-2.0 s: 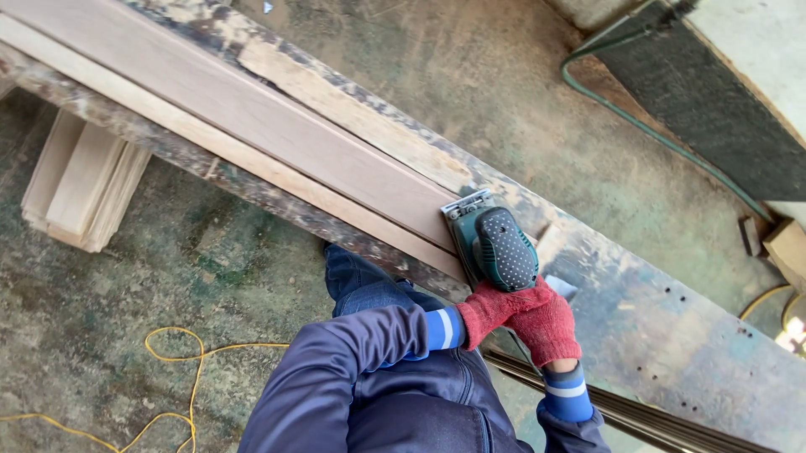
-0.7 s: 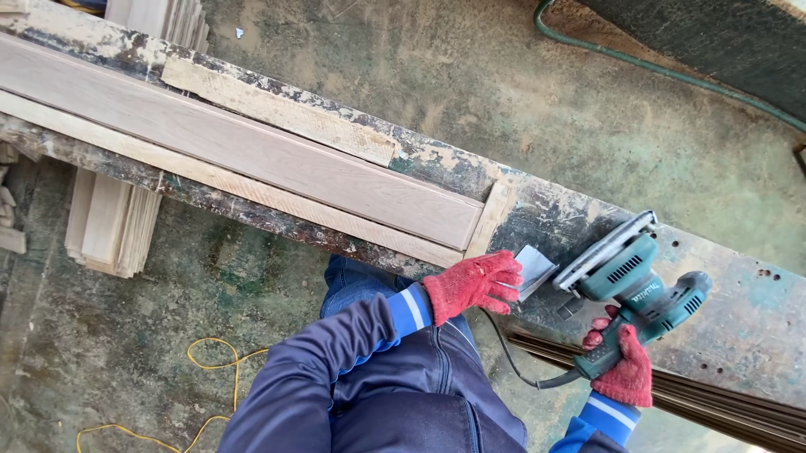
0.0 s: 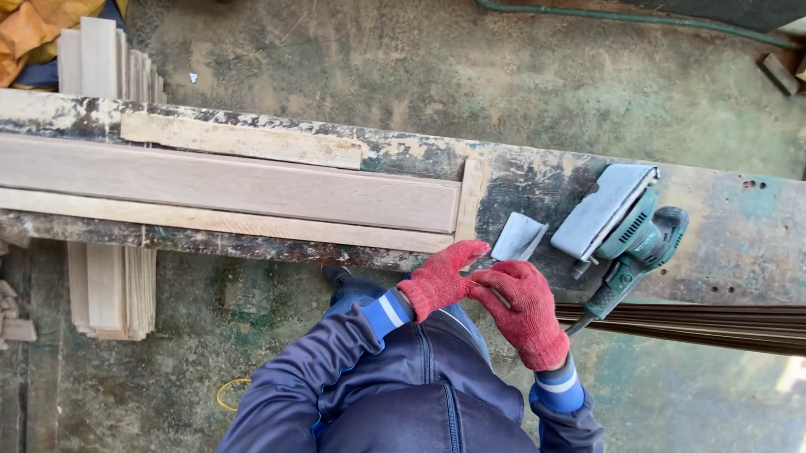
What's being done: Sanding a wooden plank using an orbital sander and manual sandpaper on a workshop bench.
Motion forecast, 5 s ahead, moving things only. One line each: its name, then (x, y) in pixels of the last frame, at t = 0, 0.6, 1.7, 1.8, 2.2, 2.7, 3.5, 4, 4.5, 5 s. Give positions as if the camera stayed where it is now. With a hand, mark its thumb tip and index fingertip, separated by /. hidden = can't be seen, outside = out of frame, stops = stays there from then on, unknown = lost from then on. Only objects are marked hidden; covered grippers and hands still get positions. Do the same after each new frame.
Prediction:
folded grey sandpaper piece: (519, 239) (519, 239) (442, 200) (434, 196) (392, 209) (331, 214) (159, 200) (20, 175) outside (127, 192)
long pale wooden plank: (191, 180) (191, 180) (191, 180) (191, 180) (191, 180) (191, 180) (283, 209) (239, 201) (228, 209) (247, 205)
left hand: (492, 280)/(483, 241) (350, 256)/(334, 236) (186, 282)/(184, 267) (186, 271)/(184, 259) (183, 238)/(180, 230) (79, 228)/(74, 220) (1, 185)/(14, 178) outside outside outside
right hand: (477, 293)/(482, 273) (507, 277)/(514, 259) (482, 213)/(484, 208) (420, 206)/(421, 200) (379, 216)/(389, 192) (315, 223)/(325, 202) (149, 212)/(137, 187) (21, 190)/(1, 179) outside (120, 211)/(104, 187)

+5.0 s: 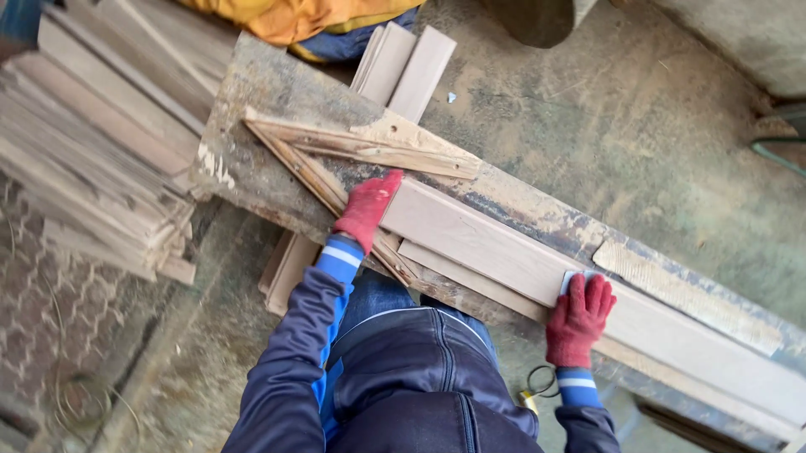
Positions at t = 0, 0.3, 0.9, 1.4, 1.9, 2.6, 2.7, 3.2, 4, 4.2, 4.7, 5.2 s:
folded grey sandpaper piece: (577, 283) (396, 221) hidden hidden (608, 307) (640, 304) (586, 283) hidden hidden hidden hidden hidden
long pale wooden plank: (602, 302) (606, 327) (632, 356) (619, 353) (642, 331) (667, 335) (669, 337) (676, 349) (640, 346) (632, 344) (636, 358) (634, 348)
left hand: (401, 173)/(395, 186) (390, 213)/(394, 194) (426, 259)/(422, 221) (393, 229)/(402, 200) (374, 188)/(374, 186) (376, 192)/(389, 195) (380, 190)/(392, 194) (427, 180)/(416, 199) (431, 194)/(427, 189) (419, 195)/(433, 199) (425, 244)/(439, 204) (427, 234)/(442, 209)
right hand: (548, 292)/(559, 270) (412, 250)/(410, 227) (443, 257)/(448, 239) (434, 270)/(426, 251) (595, 300)/(592, 280) (630, 289)/(658, 274) (590, 283)/(621, 269) (562, 278)/(588, 252) (470, 261)/(490, 231) (499, 276)/(520, 247) (493, 274)/(511, 244) (431, 281)/(442, 251)

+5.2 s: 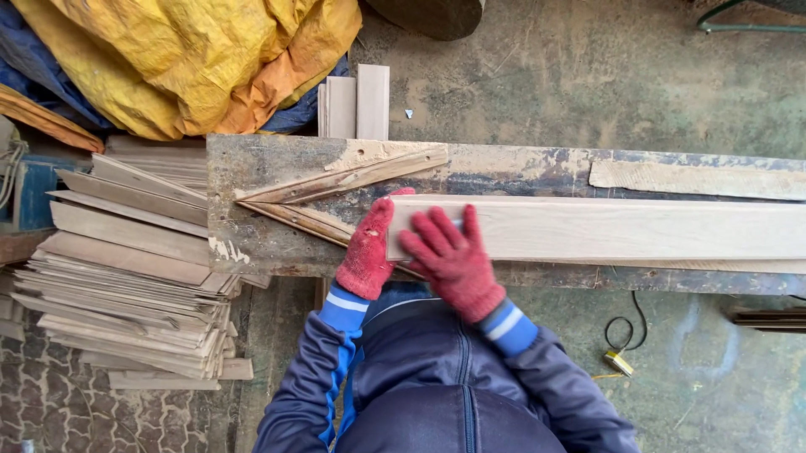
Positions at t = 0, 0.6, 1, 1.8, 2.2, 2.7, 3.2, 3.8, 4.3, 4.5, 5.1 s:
folded grey sandpaper piece: hidden hidden hidden (503, 215) (646, 203) (648, 203) (630, 217) (608, 235) (622, 236) (732, 225) (694, 199)
long pale wooden plank: (609, 230) (612, 215) (601, 225) (605, 222) (606, 221) (602, 217) (605, 214) (599, 212) (581, 225) (573, 220) (590, 216)
left hand: (395, 225)/(395, 198) (376, 254)/(372, 213) (342, 253)/(348, 232) (461, 201)/(453, 195) (474, 207)/(463, 205) (474, 203)/(462, 207) (476, 200)/(465, 206) (471, 201)/(461, 205) (456, 203)/(449, 212) (458, 197)/(459, 197) (562, 187)/(547, 196)
right hand: (411, 260)/(407, 231) (434, 262)/(433, 225) (497, 251)/(498, 222) (501, 229)/(501, 200) (613, 211)/(622, 185) (618, 212)/(627, 184) (560, 255)/(560, 224) (590, 244)/(591, 215) (612, 246)/(613, 216) (703, 234)/(711, 202) (677, 213)/(680, 186)

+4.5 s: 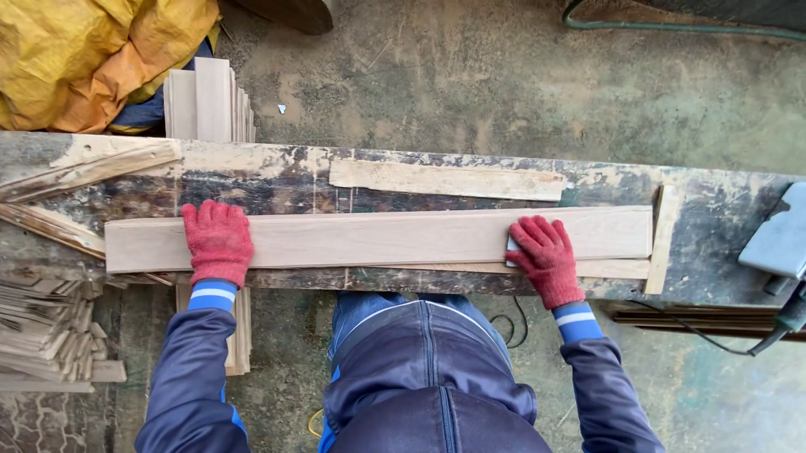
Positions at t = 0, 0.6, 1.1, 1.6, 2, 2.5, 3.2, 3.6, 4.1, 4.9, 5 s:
folded grey sandpaper piece: (516, 249) (479, 224) (393, 228) (487, 218) (512, 248) hidden hidden (582, 227) (525, 231) (574, 202) (621, 204)
long pale wooden plank: (380, 239) (388, 237) (396, 229) (377, 228) (377, 231) (372, 225) (381, 224) (379, 220) (410, 215) (411, 208) (414, 215)
left hand: (246, 217)/(245, 217) (357, 208)/(344, 216) (357, 202)/(347, 209) (355, 202)/(345, 209) (353, 200)/(343, 206) (352, 197)/(341, 204) (358, 197)/(348, 203) (402, 195)/(393, 195) (467, 189)/(455, 195) stops
right hand: (493, 257)/(500, 226) (464, 237)/(467, 210) (392, 234)/(392, 207) (475, 221)/(478, 199) (491, 257)/(490, 232) (440, 256)/(434, 231) (459, 250)/(455, 228) (567, 239)/(573, 212) (528, 243)/(518, 221) (564, 213)/(566, 187) (598, 209)/(602, 183)

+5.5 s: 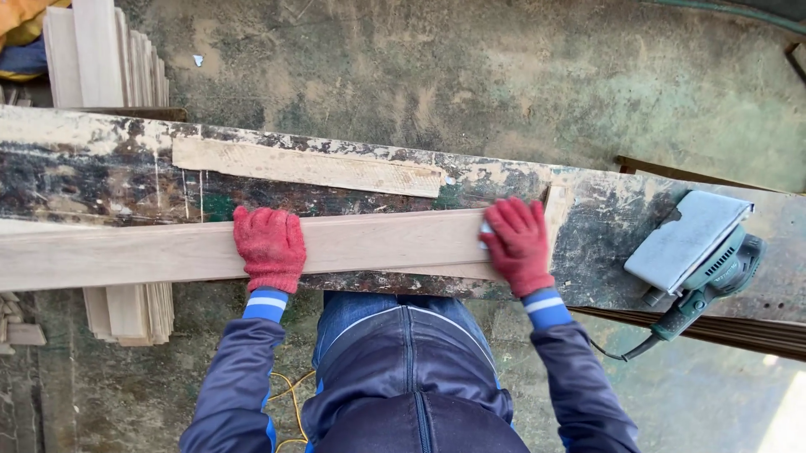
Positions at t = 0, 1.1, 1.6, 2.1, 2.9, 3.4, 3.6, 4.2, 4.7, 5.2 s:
folded grey sandpaper piece: (490, 233) (493, 239) (489, 237) (510, 267) (450, 269) (454, 266) (503, 261) (374, 275) (279, 281) (225, 289)
long pale wooden plank: (239, 249) (216, 257) (212, 260) (219, 248) (236, 251) (234, 254) (232, 254) (215, 266) (218, 268) (269, 260)
left hand: (300, 216)/(289, 218) (298, 217)/(288, 218) (292, 220)/(282, 226) (292, 215)/(279, 222) (304, 220)/(291, 225) (300, 221)/(288, 226) (297, 218)/(285, 224) (273, 230)/(262, 223) (188, 256)/(158, 238) (39, 258)/(11, 272)
right hand: (464, 238)/(469, 213) (490, 226)/(513, 212) (486, 225)/(508, 211) (490, 273)/(514, 241) (450, 269)/(430, 253) (453, 269)/(435, 247) (490, 263)/(484, 241) (375, 287)/(353, 259) (292, 289)/(257, 262) (241, 296)/(197, 270)

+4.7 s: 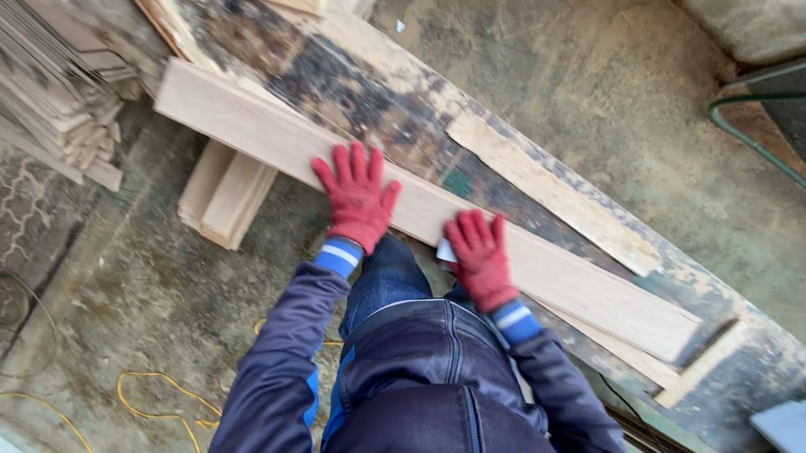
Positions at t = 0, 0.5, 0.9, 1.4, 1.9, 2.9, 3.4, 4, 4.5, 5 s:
folded grey sandpaper piece: (450, 250) (401, 229) (283, 168) (366, 204) (586, 321) (562, 347) (622, 347) hidden hidden hidden
long pale wooden plank: (422, 210) (443, 225) (416, 206) (415, 197) (418, 196) (454, 229) (454, 229) (454, 229) (406, 220) (407, 284)
left hand: (397, 182)/(375, 150) (226, 97)/(188, 93) (219, 88)/(207, 98) (222, 88)/(213, 98) (198, 87)/(176, 90) (556, 324)/(554, 282) (511, 286)/(504, 283) (243, 265)/(223, 260) (164, 126)/(167, 125) (155, 279)/(166, 263)
right hand: (448, 263)/(449, 223) (402, 243)/(392, 199) (291, 187)/(274, 139) (354, 217)/(365, 176) (598, 314)/(615, 305) (569, 334)/(583, 314) (648, 345)/(653, 328) (692, 346)/(739, 356) (410, 279)/(411, 273) (369, 289)/(372, 277)

